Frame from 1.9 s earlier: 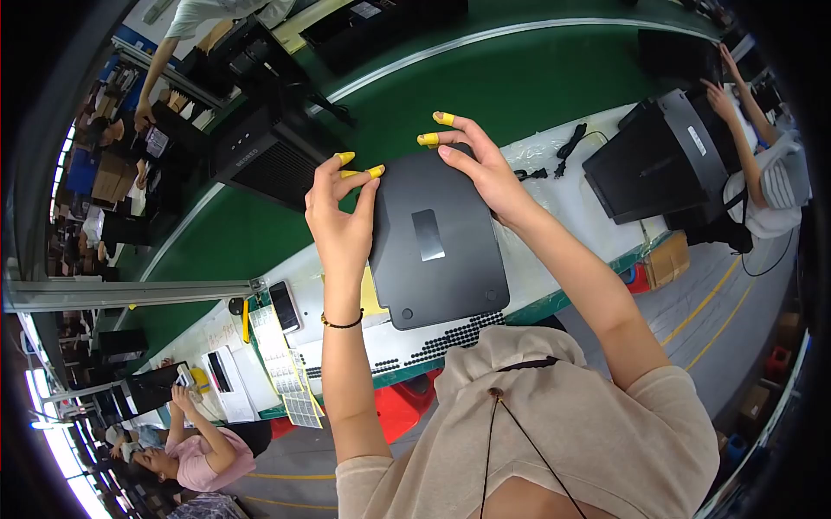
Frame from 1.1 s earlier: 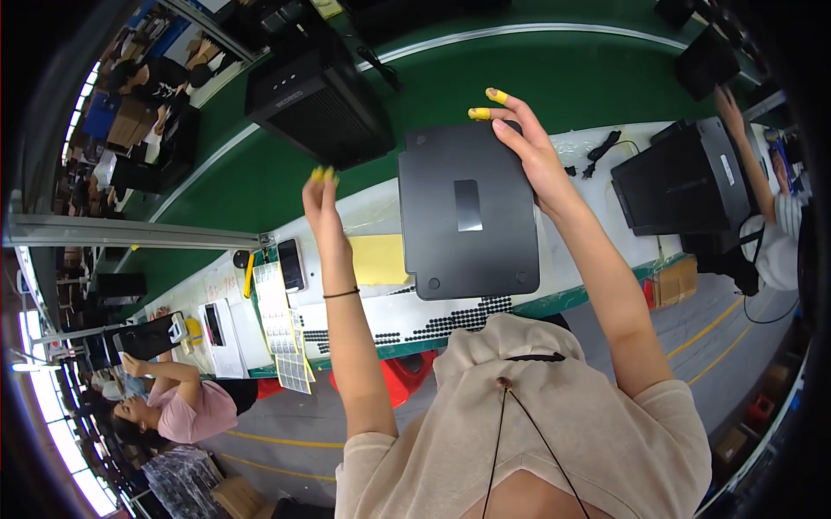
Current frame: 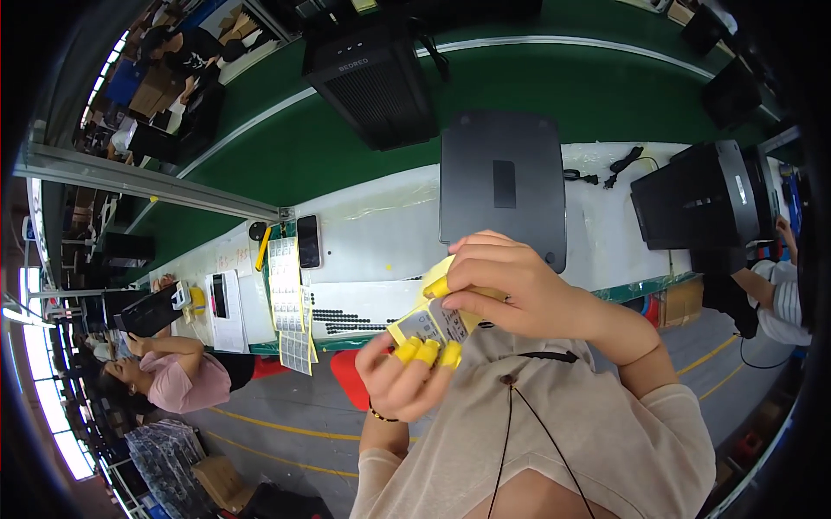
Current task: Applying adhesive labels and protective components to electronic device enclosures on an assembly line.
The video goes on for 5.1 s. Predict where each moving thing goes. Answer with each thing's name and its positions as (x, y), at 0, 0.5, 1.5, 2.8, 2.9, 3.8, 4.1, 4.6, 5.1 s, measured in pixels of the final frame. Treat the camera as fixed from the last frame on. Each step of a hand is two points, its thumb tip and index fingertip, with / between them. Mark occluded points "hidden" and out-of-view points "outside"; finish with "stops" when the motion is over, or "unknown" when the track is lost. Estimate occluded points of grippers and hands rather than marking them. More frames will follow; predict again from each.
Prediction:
yellow label backing sheet: (439, 311) (454, 350) (456, 346) (450, 315) (451, 315) (450, 299) (446, 303) (400, 281) (384, 286)
silver printed label: (448, 320) (449, 324) hidden (518, 176) (512, 180) (502, 190) (501, 191) (501, 189) (489, 179)
left hand: (441, 358)/(448, 358) (454, 338)/(427, 303) (439, 288)/(434, 286) (425, 299)/(426, 298) (427, 298)/(427, 297) (420, 286)/(421, 288) (413, 282)/(415, 287) (339, 274)/(351, 270) (347, 293)/(334, 304)
right hand: (450, 310)/(452, 295) (464, 315)/(467, 304) (464, 279)/(455, 272) (531, 160)/(529, 112) (521, 165)/(521, 117) (512, 172)/(514, 141) (511, 184)/(507, 151) (550, 169)/(562, 146) (523, 277)/(530, 207)

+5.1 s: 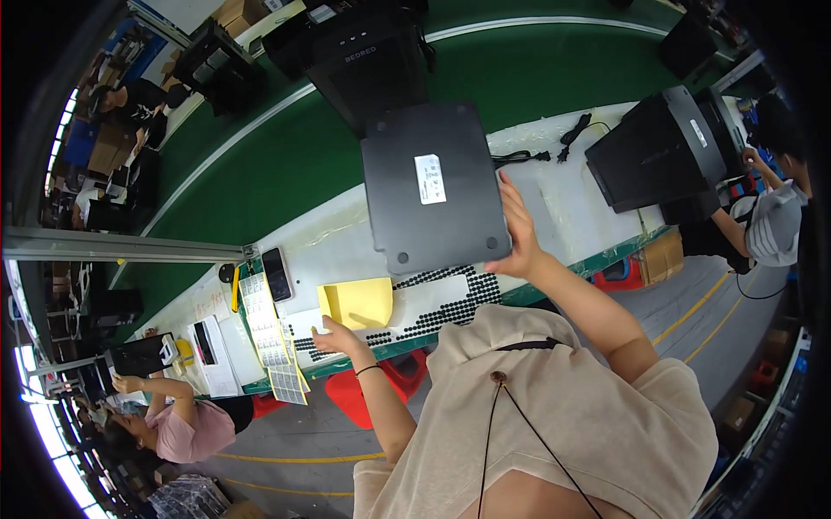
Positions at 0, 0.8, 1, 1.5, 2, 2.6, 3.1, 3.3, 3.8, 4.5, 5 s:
black device enclosure: (432, 186) (474, 208) (472, 192) (479, 202) (481, 204) (479, 205) (479, 205) (485, 208) (489, 210) (466, 194) (466, 194)
small strip of black stickers: hidden hidden hidden hidden hidden hidden hidden hidden (244, 274) (405, 254) (452, 292)
left hand: (322, 318)/(312, 331) (342, 318)/(335, 316) (326, 303)/(322, 300) (258, 285)/(255, 282) (253, 280)/(253, 278) (251, 281)/(251, 282) (247, 285)/(243, 284) (253, 279)/(251, 279) (254, 272)/(251, 270) (405, 263)/(374, 240) (451, 298)/(425, 265)
right hand: (481, 270)/(476, 198) (499, 98)/(479, 115) (486, 92)/(478, 109) (498, 101)/(483, 119) (500, 103)/(489, 119) (498, 102)/(486, 118) (493, 99)/(487, 121) (502, 102)/(492, 123) (502, 103)/(493, 125) (427, 263)/(422, 248) (461, 294)/(464, 283)

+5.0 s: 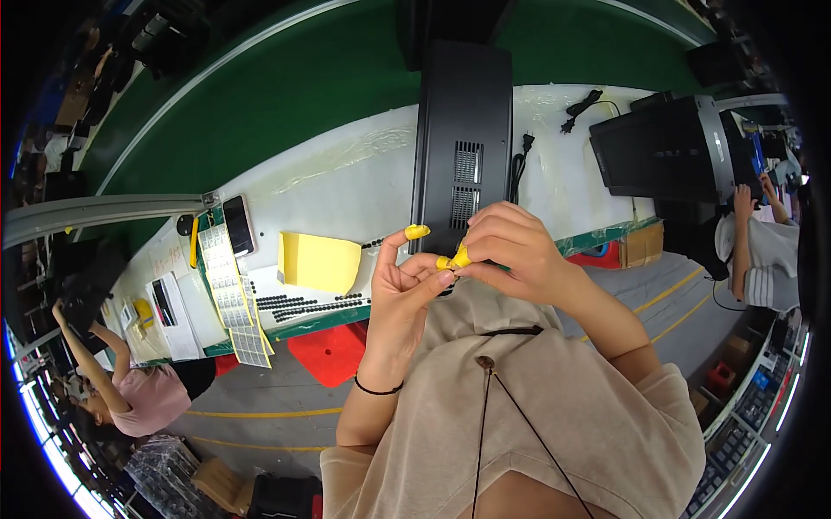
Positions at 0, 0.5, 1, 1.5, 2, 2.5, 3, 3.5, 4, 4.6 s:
small strip of black stickers: (452, 269) (439, 257) (426, 255) (433, 257) (455, 257) (449, 255) (408, 242) (407, 239) (403, 235) (401, 232)
left hand: (449, 275)/(419, 231) (451, 264)/(420, 231) (438, 263)/(410, 230) (442, 268)/(409, 234) (458, 271)/(423, 228) (470, 268)/(437, 233) (417, 246)/(396, 225) (412, 243)/(395, 223) (403, 239)/(389, 221) (404, 235)/(390, 217)
right hand: (463, 273)/(469, 261) (516, 163)/(525, 153) (508, 143)/(517, 136) (503, 146)/(516, 123) (489, 273)/(491, 255) (505, 266)/(511, 257) (502, 258)/(506, 251) (504, 258)/(503, 257) (503, 253)/(508, 249) (501, 257)/(505, 249)

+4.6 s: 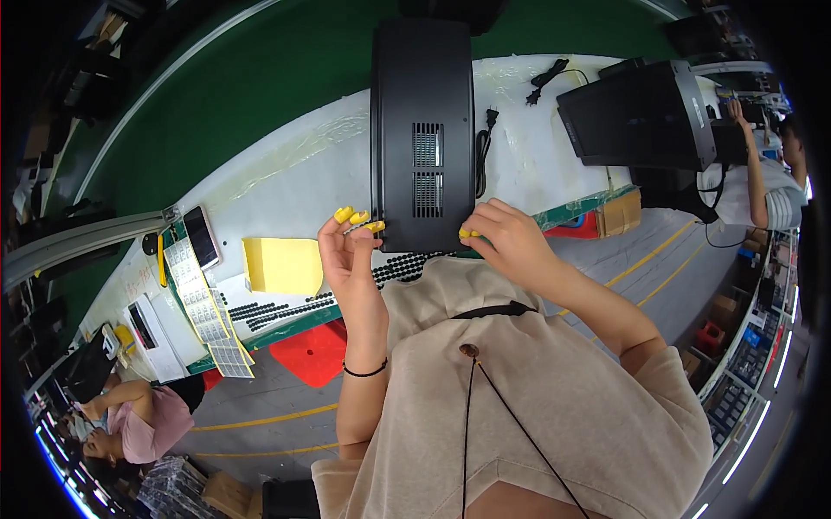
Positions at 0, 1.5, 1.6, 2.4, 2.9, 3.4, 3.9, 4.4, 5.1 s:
black device enclosure: (423, 135) (423, 135) (423, 135) (424, 133) (413, 132) (349, 126) (512, 58) (592, 118) (582, 117)
black device enclosure: (452, 10) (452, 10) (452, 10) (452, 10) (452, 10) (452, 10) (452, 10) (452, 10) outside
silver printed label: hidden hidden hidden hidden hidden (263, 50) (533, 48) (619, 114) (642, 108)
left hand: (363, 230)/(346, 212) (363, 227)/(349, 209) (364, 225)/(351, 207) (365, 207)/(345, 191) (410, 171)/(356, 152) (338, 175)/(269, 167) (533, 203)/(444, 128) (499, 175)/(485, 129) (417, 205)/(409, 193)
right hand: (471, 242)/(475, 233) (470, 237)/(463, 212) (470, 237)/(463, 212) (459, 236)/(470, 194) (433, 32)/(452, 43) (317, 87)/(334, 33) (625, 98)/(626, 69) (656, 132)/(666, 97) outside

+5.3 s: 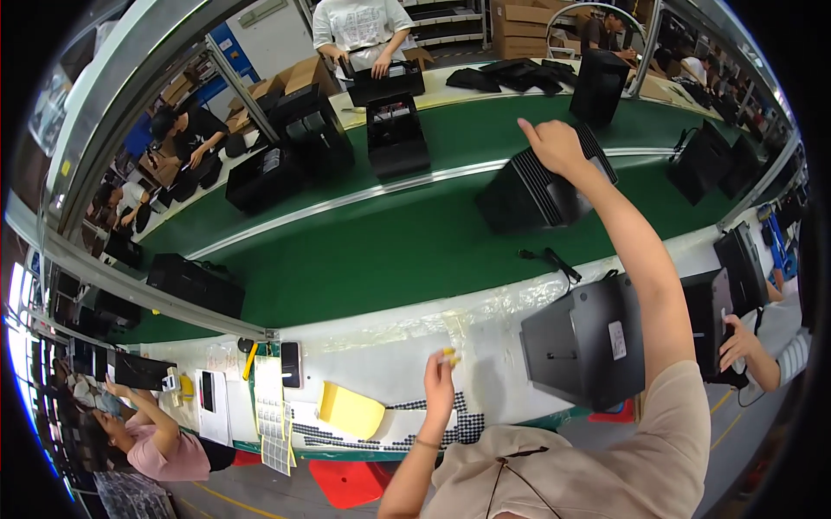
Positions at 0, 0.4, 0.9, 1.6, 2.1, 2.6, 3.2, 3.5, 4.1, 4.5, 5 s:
black device enclosure: (543, 184) (371, 292) (383, 363) (386, 379) stops
left hand: (447, 362)/(449, 353) (369, 291)/(383, 269) (339, 354)/(352, 330) (403, 445)/(406, 434) (413, 445)/(421, 436) (409, 434)/(413, 426) (354, 432)/(335, 418) (350, 441)/(326, 425) (361, 434)/(343, 421) (360, 434)/(365, 430) (321, 427)/(305, 418)
right hand: (521, 126)/(542, 145) (492, 209)/(477, 259) (416, 308)/(399, 296) (465, 430)/(462, 425) (462, 438)/(460, 434) (458, 434)/(458, 429) (444, 425)/(452, 421) (441, 430)/(447, 418) (445, 435)/(447, 423) (459, 423)/(463, 410) (436, 418)/(473, 366)

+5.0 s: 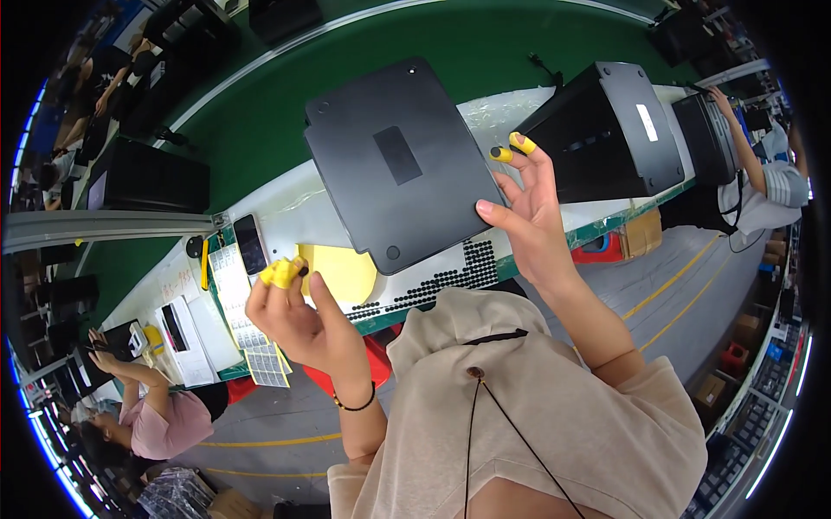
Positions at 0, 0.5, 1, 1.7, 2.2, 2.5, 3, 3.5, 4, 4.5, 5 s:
left hand: (316, 277)/(291, 265) (305, 123)/(238, 95) (309, 130)/(284, 83) (308, 137)/(277, 94) (310, 136)/(281, 93) (277, 195)/(249, 180) (297, 308)/(288, 305) (359, 289)/(338, 278) (472, 327)/(457, 321) (437, 321)/(421, 313) (293, 285)/(285, 292)
right hand: (481, 210)/(508, 139) (501, 198)/(513, 181) (510, 172)/(524, 156) (421, 73)/(394, 63) (454, 91)/(418, 86) (434, 77)/(421, 39) (445, 89)/(438, 52) (514, 254)/(501, 194) (474, 328)/(474, 312) (437, 319)/(430, 291) (450, 331)/(454, 294)

